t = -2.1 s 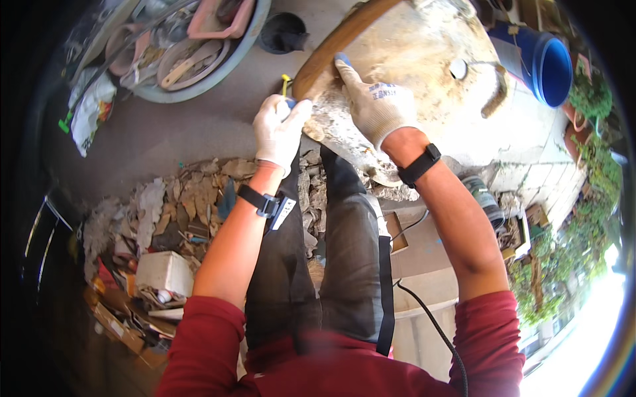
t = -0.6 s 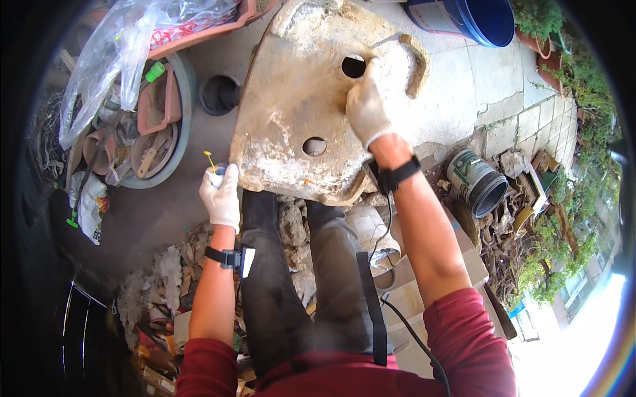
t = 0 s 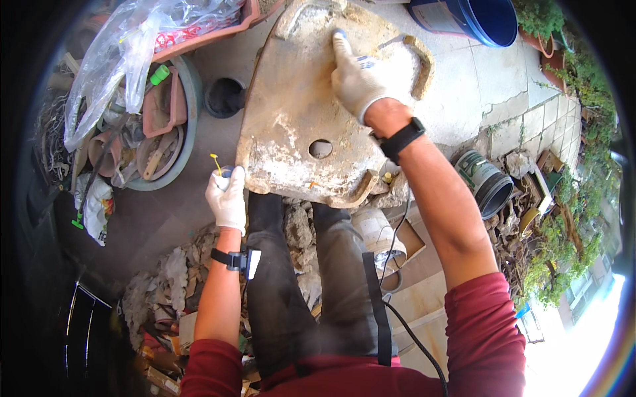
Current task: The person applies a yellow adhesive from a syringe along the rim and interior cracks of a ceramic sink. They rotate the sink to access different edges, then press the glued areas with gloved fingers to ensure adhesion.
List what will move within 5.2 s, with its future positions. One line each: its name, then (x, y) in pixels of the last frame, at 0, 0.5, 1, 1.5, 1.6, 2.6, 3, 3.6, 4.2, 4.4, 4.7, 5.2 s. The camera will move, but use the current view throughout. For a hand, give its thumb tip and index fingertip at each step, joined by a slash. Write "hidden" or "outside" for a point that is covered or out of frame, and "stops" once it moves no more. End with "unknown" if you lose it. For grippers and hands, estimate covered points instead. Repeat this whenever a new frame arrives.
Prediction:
right hand: (348, 67)/(355, 42) (359, 56)/(369, 31) (373, 79)/(385, 53) (362, 61)/(370, 28) (369, 67)/(379, 40) (378, 69)/(387, 42) (383, 82)/(394, 55) (383, 53)/(399, 36) (374, 57)/(389, 48) (376, 74)/(393, 55) (378, 66)/(393, 50) (351, 96)/(362, 75)

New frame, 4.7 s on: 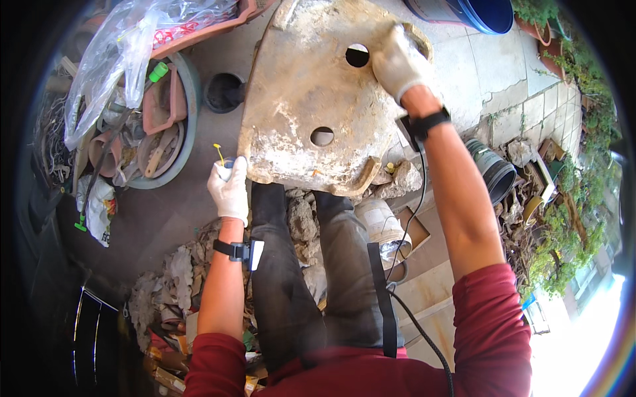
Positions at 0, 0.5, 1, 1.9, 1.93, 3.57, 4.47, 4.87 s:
large tan ceramic basin: (329, 93) (327, 94) (326, 98) (325, 95) (323, 95) (330, 95) (323, 91) (354, 110)
white glue bottle with yellow cap: (225, 168) (227, 168) (226, 167) (231, 165) (231, 165) (222, 153) (167, 178) (217, 209)
left hand: (241, 160)/(237, 161) (244, 159)/(239, 162) (243, 158)/(240, 164) (248, 154)/(246, 162) (248, 153)/(247, 160) (230, 139)/(237, 141) (171, 140)/(172, 136) (223, 173)/(211, 158)
right hand: (376, 54)/(390, 38) (351, 85)/(361, 64) (357, 71)/(371, 42) (322, 127)/(323, 101) (338, 120)/(339, 93) (447, 40)/(445, 49) (428, 36)/(410, 28) (432, 57)/(417, 49)

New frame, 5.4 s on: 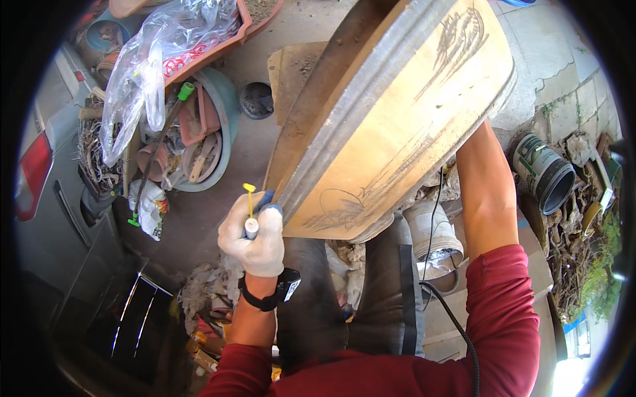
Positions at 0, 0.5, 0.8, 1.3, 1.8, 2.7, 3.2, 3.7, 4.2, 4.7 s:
large tan ceramic basin: (383, 114) (356, 120) (346, 135) (325, 167) (325, 167) (314, 128) (311, 131) stops
white glue bottle with yellow cap: (251, 227) (230, 223) (238, 209) (217, 239) (300, 306) (360, 198) (361, 196) (359, 189) (366, 196) (357, 190)
left hand: (265, 209)/(261, 194) (240, 201)/(239, 189) (251, 187)/(242, 171) (225, 210)/(234, 182) (316, 319)/(333, 263) (302, 132)/(275, 88) stops
right hand: (465, 51)/(449, 44) (451, 45)/(437, 39) (450, 97)/(437, 85) (375, 211)/(395, 191) (294, 313)/(304, 289) (350, 208)/(343, 207) (353, 204)/(345, 207) (348, 196)/(345, 197) (357, 204)/(344, 205) (345, 200)/(341, 199)

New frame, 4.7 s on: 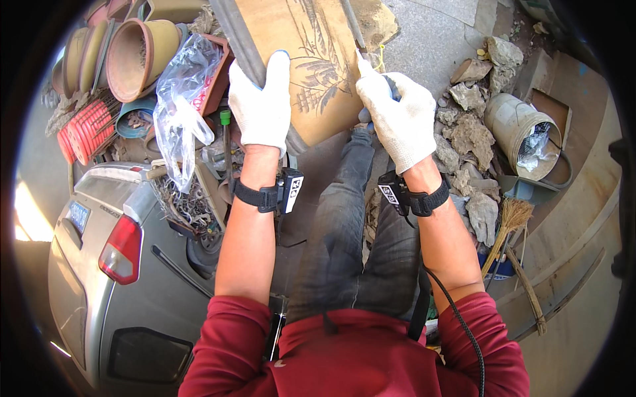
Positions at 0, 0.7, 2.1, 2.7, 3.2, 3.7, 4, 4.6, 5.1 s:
white glue bottle with yellow cap: (368, 71) (361, 82) (360, 96) (351, 114) (347, 123) (348, 119) (346, 122) (342, 138) (341, 138)
right hand: (361, 84)/(365, 91) (356, 92)/(364, 103) (353, 108)/(360, 116) (347, 123)/(358, 137) (343, 130)/(353, 142) (345, 132)/(352, 136) (343, 132)/(353, 143) (339, 147)/(349, 150) (338, 147)/(348, 155)

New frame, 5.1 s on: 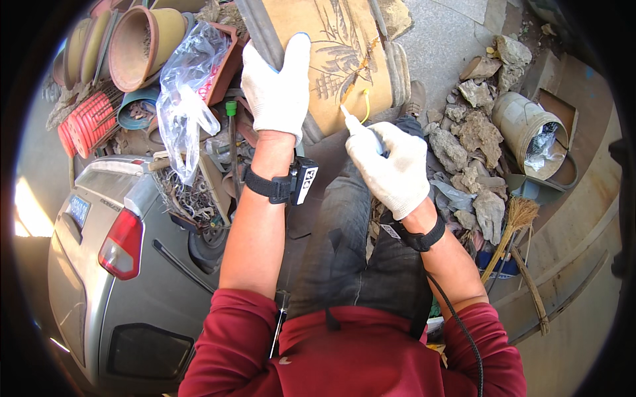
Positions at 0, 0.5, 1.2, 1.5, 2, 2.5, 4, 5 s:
large tan ceramic basin: (323, 50) (323, 50) (324, 50) (323, 50) (335, 54) (335, 59) stops
white glue bottle with yellow cap: (358, 129) (353, 133) (351, 135) (349, 135) (341, 136) (331, 142) (332, 142) (327, 148)
left hand: (307, 40)/(270, 35) (307, 40)/(272, 35) (306, 39)/(271, 35) (305, 38)/(271, 34) (308, 31)/(277, 29) (302, 27)/(283, 20) (302, 23)/(278, 22) (302, 21)/(270, 22)
right hand: (354, 138)/(364, 146) (351, 142)/(364, 152) (349, 147)/(357, 146) (347, 145)/(355, 146) (336, 145)/(343, 155) (330, 146)/(337, 155) (327, 151)/(336, 162) (321, 154)/(331, 164)

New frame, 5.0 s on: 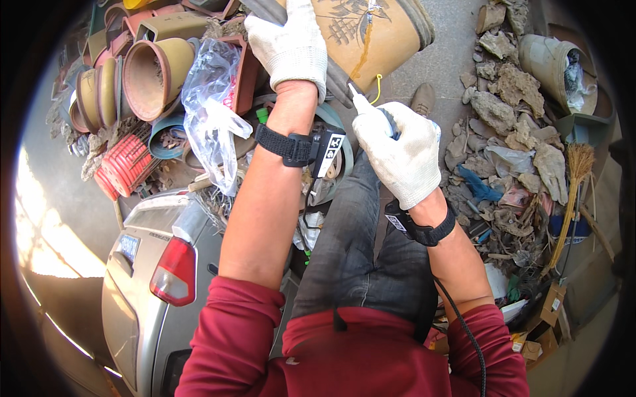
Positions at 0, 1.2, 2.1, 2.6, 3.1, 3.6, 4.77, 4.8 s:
large tan ceramic basin: (348, 25) (349, 28) (320, 4) outside outside outside outside outside
white glue bottle with yellow cap: (366, 107) (356, 122) (463, 22) outside outside (397, 46) (352, 67) (352, 65)
left hand: outside/(267, 9) outside/(270, 6) (276, 11)/(301, 22) (266, 1)/outside outside outside stops
right hand: (361, 115)/(376, 126) (352, 135)/(362, 135) (457, 22)/(450, 21) outside outside (397, 68)/(402, 60) (347, 83)/(363, 74) (348, 80)/(364, 73)

